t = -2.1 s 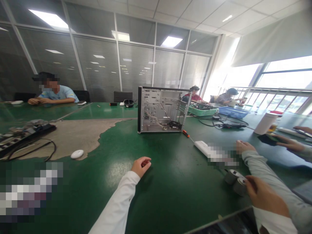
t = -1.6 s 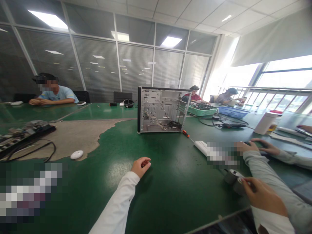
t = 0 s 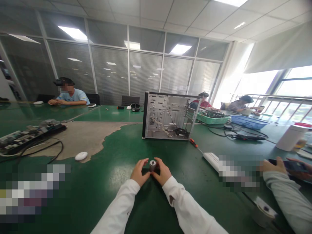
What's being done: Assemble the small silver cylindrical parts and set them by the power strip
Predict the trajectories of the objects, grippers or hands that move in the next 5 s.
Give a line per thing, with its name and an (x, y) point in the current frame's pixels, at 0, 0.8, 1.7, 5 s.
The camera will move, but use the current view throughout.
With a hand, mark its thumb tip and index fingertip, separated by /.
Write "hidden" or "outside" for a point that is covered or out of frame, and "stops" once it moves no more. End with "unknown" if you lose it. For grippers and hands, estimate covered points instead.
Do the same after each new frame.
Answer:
left hand: (148, 173)/(150, 160) (154, 177)/(152, 165) (149, 167)/(145, 159) (153, 171)/(150, 162)
right hand: (154, 173)/(154, 159) (155, 169)/(153, 160) (155, 171)/(157, 157) (155, 164)/(151, 172)

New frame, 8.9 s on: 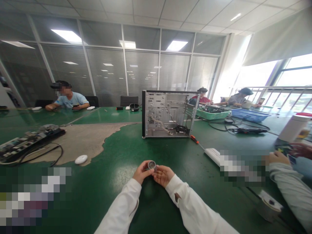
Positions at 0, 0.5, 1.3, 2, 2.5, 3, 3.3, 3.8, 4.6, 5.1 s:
left hand: (153, 170)/(153, 163) (154, 170)/(153, 163) (155, 174)/(152, 161) (156, 177)/(153, 164) (154, 177)/(153, 162) (139, 170)/(140, 161) (138, 170)/(137, 165) (148, 173)/(151, 164) (157, 177)/(157, 167) (153, 173)/(152, 163)

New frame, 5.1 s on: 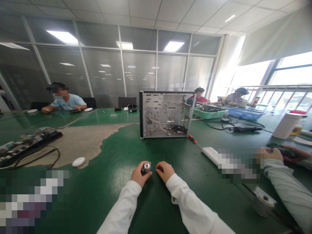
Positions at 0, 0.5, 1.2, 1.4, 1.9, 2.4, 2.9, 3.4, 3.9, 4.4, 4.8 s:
small silver cylinder: (146, 168) (146, 169) (146, 169) (146, 169) (146, 169) (147, 169) (149, 170) (148, 172) (149, 173) (158, 185) (240, 217)
left hand: (150, 173)/(150, 164) (151, 173)/(149, 164) (150, 175)/(149, 164) (150, 175)/(149, 164) (151, 174)/(149, 164) (143, 175)/(147, 163) (140, 172)/(143, 164) (141, 171)/(144, 163) (141, 175)/(145, 164) stops
right hand: (158, 170)/(156, 170) (165, 164)/(163, 159) (166, 162)/(165, 158) (166, 162)/(165, 158) (166, 162)/(165, 158) (166, 162)/(165, 158) (149, 178)/(148, 164) (148, 179)/(147, 165) (150, 180)/(148, 164) (160, 195)/(156, 180) (233, 220)/(234, 205)

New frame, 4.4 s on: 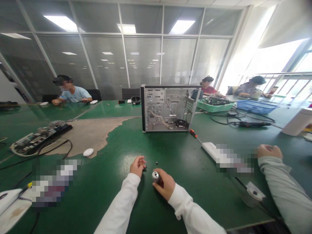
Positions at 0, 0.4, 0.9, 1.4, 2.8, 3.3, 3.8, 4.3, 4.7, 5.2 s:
small silver cylinder: (156, 177) (224, 207) (259, 206) (248, 192) stops
small silver cylinder: (253, 196) (253, 196) (253, 196) (253, 196) (253, 196) (253, 196) (253, 196) (241, 181) (192, 162) (147, 160)
tiny black cap: (157, 163) (157, 163) (157, 163) (157, 163) (257, 191) (256, 189) hidden hidden hidden hidden
right hand: (157, 185)/(154, 172) (219, 209)/(222, 196) (251, 204)/(261, 196) (248, 196)/(264, 188) (260, 195)/(263, 190) (258, 193)/(259, 189) (256, 193)/(257, 188) (238, 180)/(243, 172) (195, 162)/(198, 150) (147, 164)/(149, 151)

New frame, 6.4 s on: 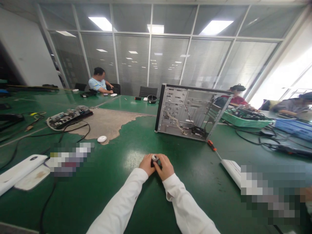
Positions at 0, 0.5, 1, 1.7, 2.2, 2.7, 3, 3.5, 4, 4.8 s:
small silver cylinder: (155, 160) (157, 158) (157, 158) (156, 159) (157, 159) (158, 159) (158, 159) (165, 165) (161, 163) (158, 163)
left hand: (154, 166)/(157, 157) (156, 165)/(158, 155) (158, 164)/(157, 155) (158, 162)/(157, 155) (159, 163)/(158, 156) (160, 162)/(158, 156) (160, 162)/(158, 156) (160, 169)/(165, 161) (159, 166)/(160, 155) (157, 168)/(158, 154)
right hand: (156, 163)/(155, 156) (158, 161)/(159, 154) (160, 163)/(161, 153) (162, 157)/(163, 158) (162, 157)/(160, 159) (161, 158)/(157, 163) (161, 158)/(157, 163) (165, 156)/(160, 158) (163, 157)/(163, 156) (160, 162)/(160, 159)

